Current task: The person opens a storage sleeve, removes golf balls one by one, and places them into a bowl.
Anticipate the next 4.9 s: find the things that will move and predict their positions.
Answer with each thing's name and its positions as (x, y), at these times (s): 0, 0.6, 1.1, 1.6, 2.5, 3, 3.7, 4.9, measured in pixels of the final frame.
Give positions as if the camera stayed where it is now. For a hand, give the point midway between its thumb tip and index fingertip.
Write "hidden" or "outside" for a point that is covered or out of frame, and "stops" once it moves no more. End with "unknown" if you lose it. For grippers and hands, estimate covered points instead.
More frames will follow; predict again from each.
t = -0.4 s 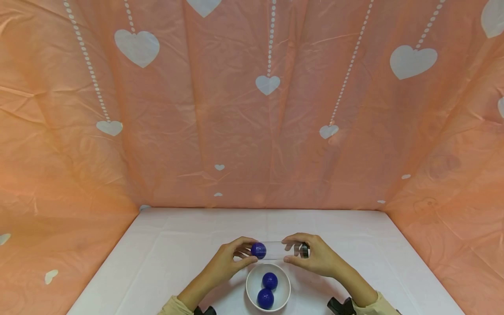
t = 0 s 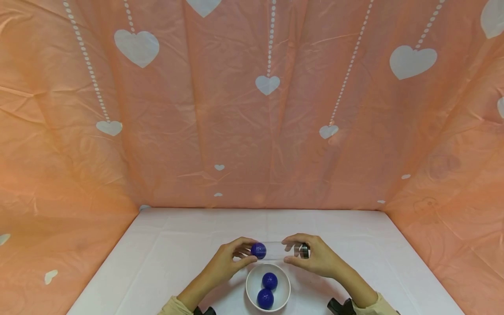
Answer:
clear plastic storage sleeve: (283, 250) (286, 249) (291, 248) (291, 247) (291, 246) (292, 247) (295, 246) (302, 248)
blue golf ball: (258, 250) (256, 250) (256, 255) (258, 265) (258, 278) (259, 286) stops
left hand: (256, 252) (254, 251) (254, 256) (255, 266) (254, 279) (250, 270) (241, 261) (217, 244)
right hand: (280, 252) (284, 251) (287, 249) (288, 248) (288, 248) (288, 248) (291, 248) (298, 252)

